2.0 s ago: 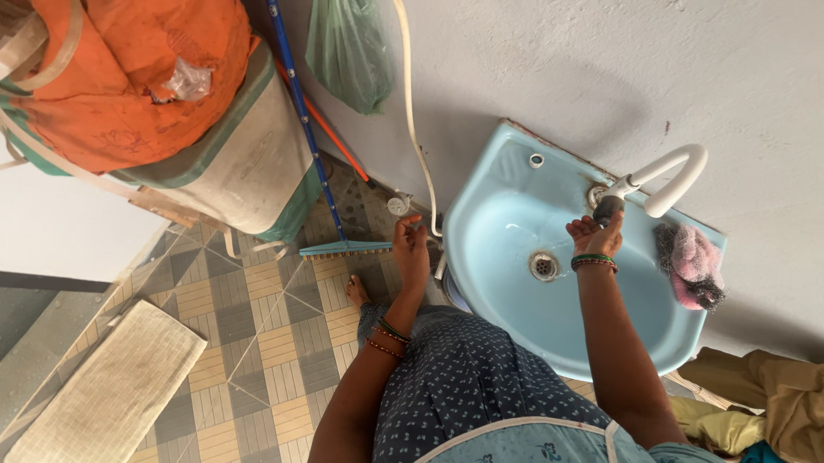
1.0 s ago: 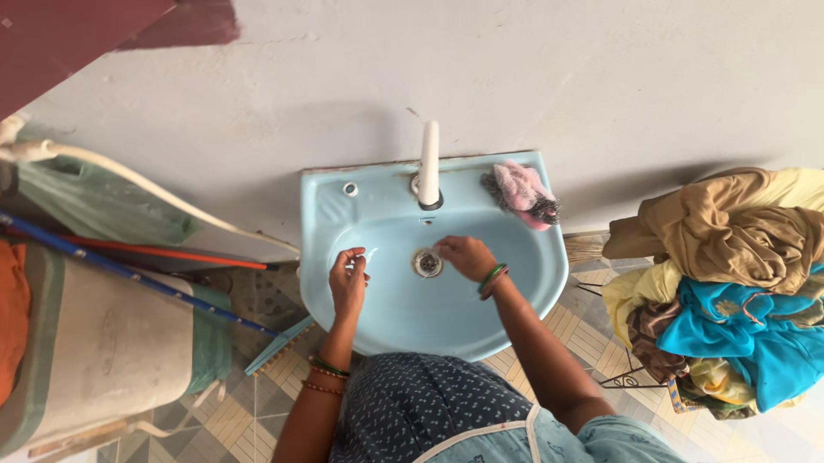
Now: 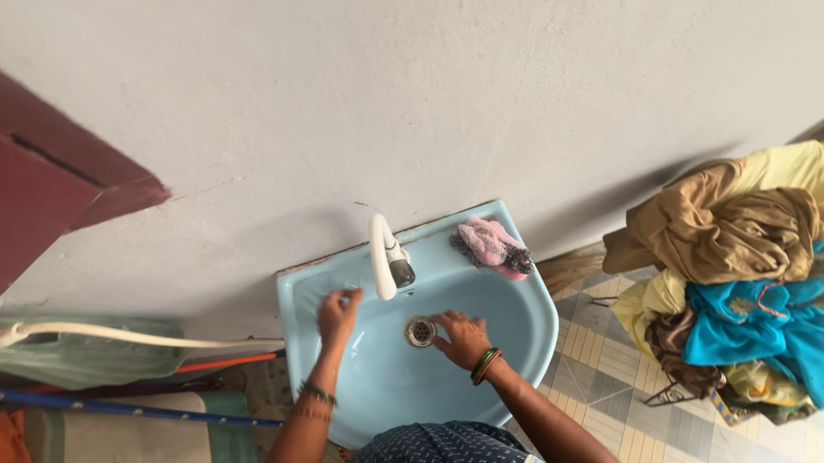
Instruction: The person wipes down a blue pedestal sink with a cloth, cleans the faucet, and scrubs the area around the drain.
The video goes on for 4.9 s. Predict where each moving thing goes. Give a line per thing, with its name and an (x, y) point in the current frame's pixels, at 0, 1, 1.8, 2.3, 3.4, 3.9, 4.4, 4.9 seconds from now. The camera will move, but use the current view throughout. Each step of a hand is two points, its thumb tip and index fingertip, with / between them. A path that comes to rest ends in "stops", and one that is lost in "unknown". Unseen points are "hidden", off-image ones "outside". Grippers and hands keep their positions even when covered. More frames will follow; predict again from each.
left hand: (361, 292)/(351, 297) (357, 319)/(365, 321) (394, 273)/(392, 272) (400, 274)/(393, 277) (396, 279)/(389, 273) (397, 273)/(390, 271) (402, 277)/(395, 274) (408, 278)/(402, 279)
right hand: (435, 341)/(430, 318) (421, 353)/(417, 340) (402, 296)/(389, 285) (407, 278)/(394, 302) (390, 272)/(396, 303) (398, 271)/(390, 299) (408, 274)/(393, 288) (423, 268)/(404, 280)

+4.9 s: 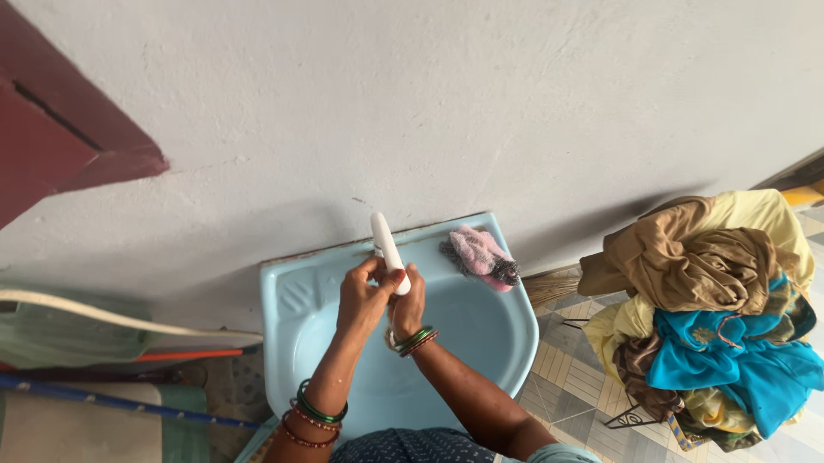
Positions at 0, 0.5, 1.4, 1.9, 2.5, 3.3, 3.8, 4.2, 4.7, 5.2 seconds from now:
left hand: (405, 271)/(398, 273) (401, 276)/(398, 276) (358, 304)/(371, 308) (319, 323)/(354, 317) (263, 300)/(274, 310) outside outside outside (11, 297)/(4, 296) (16, 240)/(19, 239)
right hand: (416, 265)/(396, 275) (415, 264)/(386, 277) (396, 313)/(404, 319) (360, 351)/(362, 338) (379, 327)/(378, 323) (410, 325)/(411, 322) (406, 331)/(405, 327) (407, 329)/(406, 327) (403, 335)/(402, 332) (404, 335)/(405, 333)

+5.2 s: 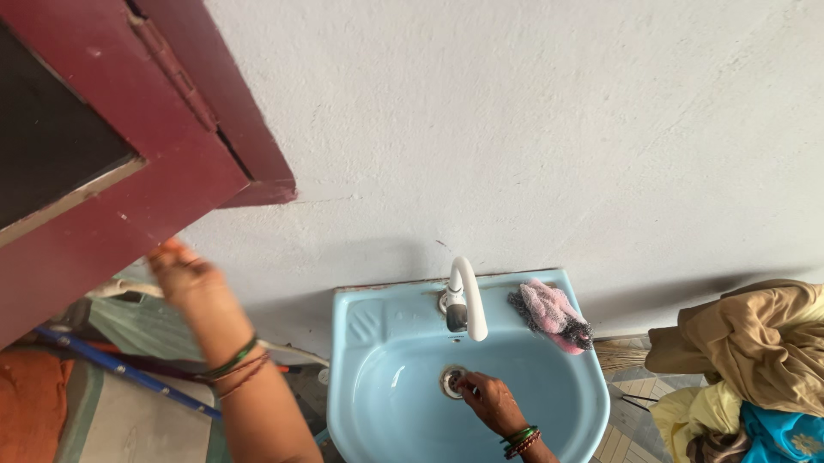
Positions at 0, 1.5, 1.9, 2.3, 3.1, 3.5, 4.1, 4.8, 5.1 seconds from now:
white plastic tub: hidden hidden hidden hidden outside outside outside (311, 455) (335, 439)
white scrub brush: hidden hidden hidden hidden outside outside outside (283, 446) (308, 459)
left hand: (149, 240)/(151, 239) (68, 189)/(83, 185) (77, 182)/(87, 181) (95, 182)/(83, 181) (5, 384)/outside outside outside outside outside
right hand: (461, 389)/(462, 386) (470, 387)/(470, 385) (467, 389)/(467, 386) (467, 387)/(466, 384) (477, 349)/(474, 343) (474, 349)/(471, 343) (448, 358)/(443, 357) (313, 451)/(297, 433) (327, 438)/(322, 390)

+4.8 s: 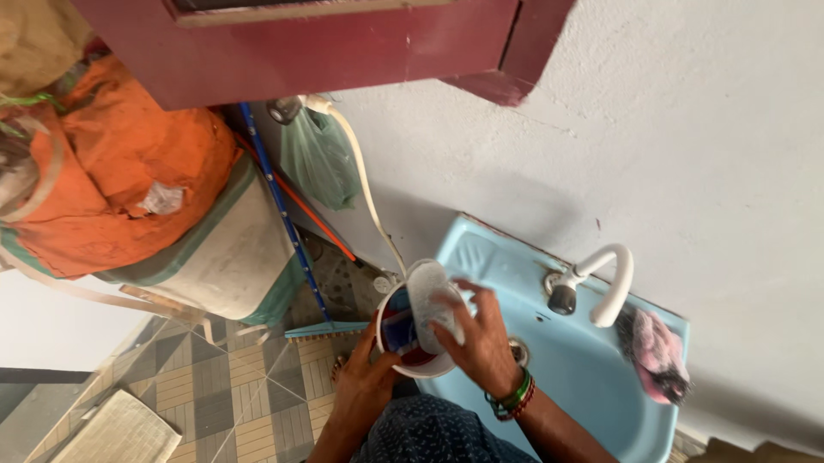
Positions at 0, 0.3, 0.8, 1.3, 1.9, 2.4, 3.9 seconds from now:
white plastic tub: (415, 332) (439, 335) (450, 336) (458, 339) (450, 350) (447, 353) (372, 318)
white scrub brush: (433, 304) (448, 326) (437, 345) (446, 346) (440, 357) (436, 360) (360, 327)
left hand: (393, 364)/(401, 355) (413, 366)/(418, 363) (417, 362)/(430, 349) (424, 365)/(438, 361) (417, 373)/(425, 368) (409, 379)/(417, 373) (348, 348)/(349, 343)
right hand: (427, 328)/(428, 306) (446, 327)/(467, 289) (463, 313)/(461, 296) (475, 325)/(470, 305) (470, 339)/(460, 306) (468, 339)/(461, 324) (469, 303)/(488, 276)

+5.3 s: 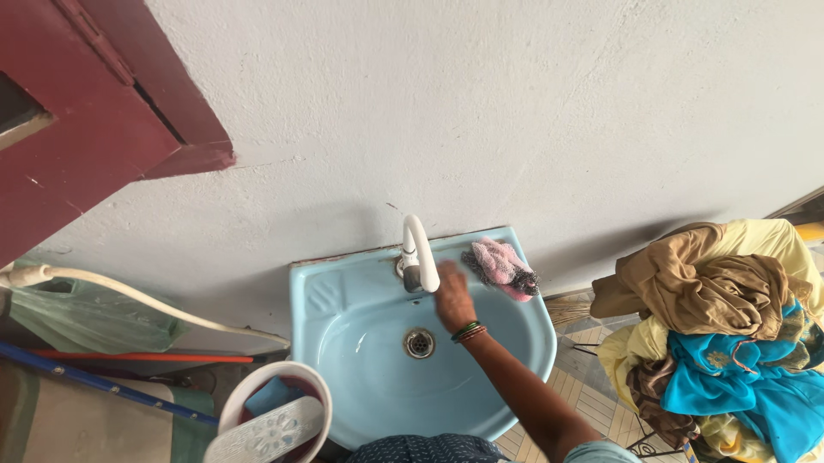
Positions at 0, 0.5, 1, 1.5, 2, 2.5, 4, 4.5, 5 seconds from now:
white plastic tub: (276, 414) (281, 421) (282, 429) (284, 407) (306, 402) (280, 397) hidden hidden hidden
white scrub brush: (266, 433) (272, 442) (270, 449) (271, 429) (295, 418) (271, 413) hidden hidden hidden
small blue soap piece: hidden hidden hidden hidden (378, 355) (310, 330) hidden hidden hidden
left hand: (278, 442)/(275, 434) (282, 439)/(279, 432) (275, 456)/(272, 450) outside/(281, 459) (302, 455)/(296, 449) (277, 451)/(272, 446) unknown
right hand: (442, 288)/(434, 270) (445, 290)/(435, 272) (517, 312)/(505, 303) (500, 370)/(486, 366) (381, 356)/(372, 343) (335, 307)/(308, 316) (436, 295)/(417, 314) (415, 295)/(417, 311) (418, 310)/(416, 304)

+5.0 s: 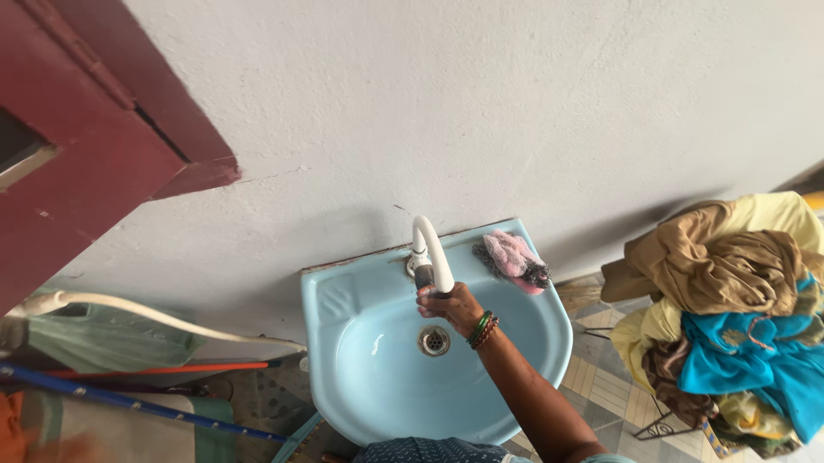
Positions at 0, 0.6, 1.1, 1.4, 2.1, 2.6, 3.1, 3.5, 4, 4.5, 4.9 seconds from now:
pink cloth with steel scourer: (514, 261) (514, 261) (514, 261) (514, 261) (514, 261) (514, 261) (487, 246) (500, 235) (490, 239) (485, 293) (484, 272)
left hand: (139, 419)/(103, 409) (419, 279)/(406, 284) (436, 275)/(408, 282) (427, 279)/(415, 282) (426, 281)/(409, 282) (420, 315)/(410, 309) (388, 334)/(388, 328) (357, 348)/(355, 338) (326, 371)/(314, 356) (333, 368)/(308, 352) (335, 370)/(312, 354)
right hand: (424, 299)/(421, 292) (427, 299)/(424, 297) (430, 298)/(426, 298) (431, 299)/(425, 297) (431, 303)/(427, 303) (456, 298)/(453, 295) (472, 259)/(471, 231) (486, 259)/(483, 243) (477, 256)/(466, 235) (481, 279)/(475, 274) (482, 259)/(488, 239)

